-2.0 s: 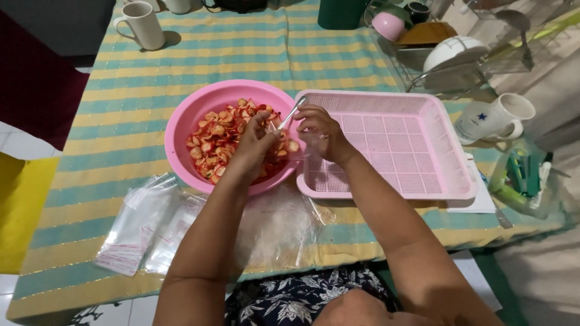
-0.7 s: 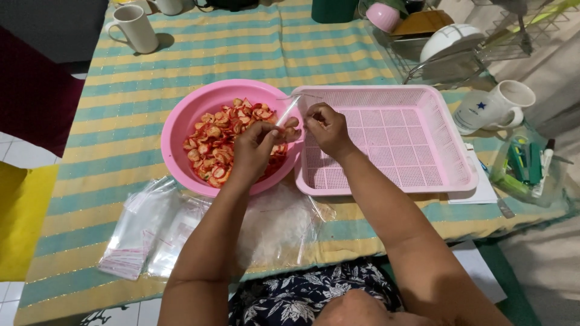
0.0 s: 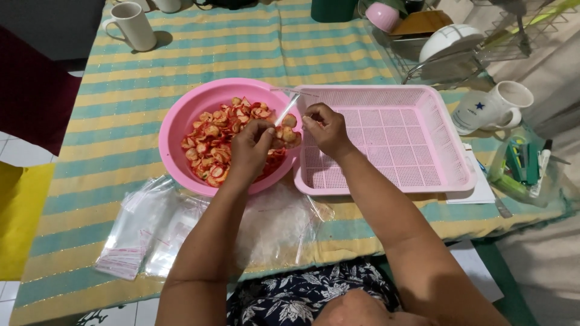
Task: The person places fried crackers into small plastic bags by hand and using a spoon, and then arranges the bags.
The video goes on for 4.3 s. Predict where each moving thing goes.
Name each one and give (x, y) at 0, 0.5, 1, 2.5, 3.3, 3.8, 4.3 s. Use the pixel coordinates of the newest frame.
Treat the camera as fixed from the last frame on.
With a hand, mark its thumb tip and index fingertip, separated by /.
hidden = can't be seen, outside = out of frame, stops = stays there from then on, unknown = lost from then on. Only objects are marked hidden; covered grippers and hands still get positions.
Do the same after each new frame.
small clear plastic bag of crackers: (287, 128) (288, 128) (287, 128) (287, 130) (287, 136) stops
right hand: (306, 116)/(305, 115) (304, 118)/(302, 115) (303, 118)/(302, 116) (300, 121)/(294, 112) (295, 129)/(290, 125) stops

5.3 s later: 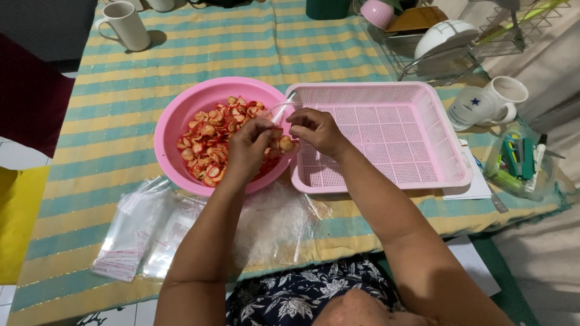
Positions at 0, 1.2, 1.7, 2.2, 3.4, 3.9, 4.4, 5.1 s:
small clear plastic bag of crackers: (282, 137) (289, 128) (287, 127) (277, 121) (301, 92) (323, 102) (322, 112) (315, 116)
left hand: (269, 132)/(272, 123) (271, 130)/(266, 129) (275, 137)/(270, 134) (265, 133)/(260, 128) (253, 120)/(246, 112) (254, 122)/(243, 107) (227, 113)/(211, 103) (214, 116)/(202, 106)
right hand: (291, 128)/(288, 120) (308, 123)/(299, 122) (307, 118)/(298, 118) (300, 115)/(293, 105) (312, 97)/(308, 91) (336, 106)/(339, 94) (330, 112)/(328, 105) (275, 200)/(265, 190)

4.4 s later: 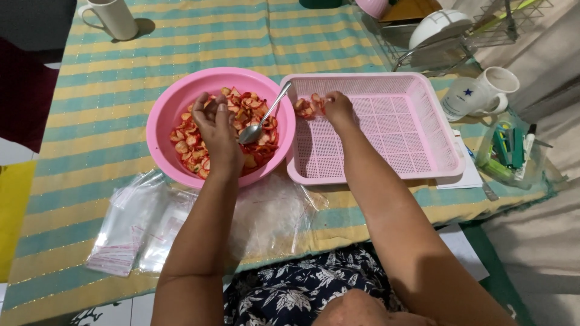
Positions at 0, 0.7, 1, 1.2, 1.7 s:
left hand: (222, 105)/(205, 95) (209, 108)/(196, 98) (212, 108)/(199, 98) (216, 109)/(201, 97) (219, 110)/(204, 98)
right hand: (326, 103)/(324, 97) (273, 194)/(262, 184) (278, 229)/(261, 214) (278, 218)/(268, 212) (281, 205)/(274, 202)

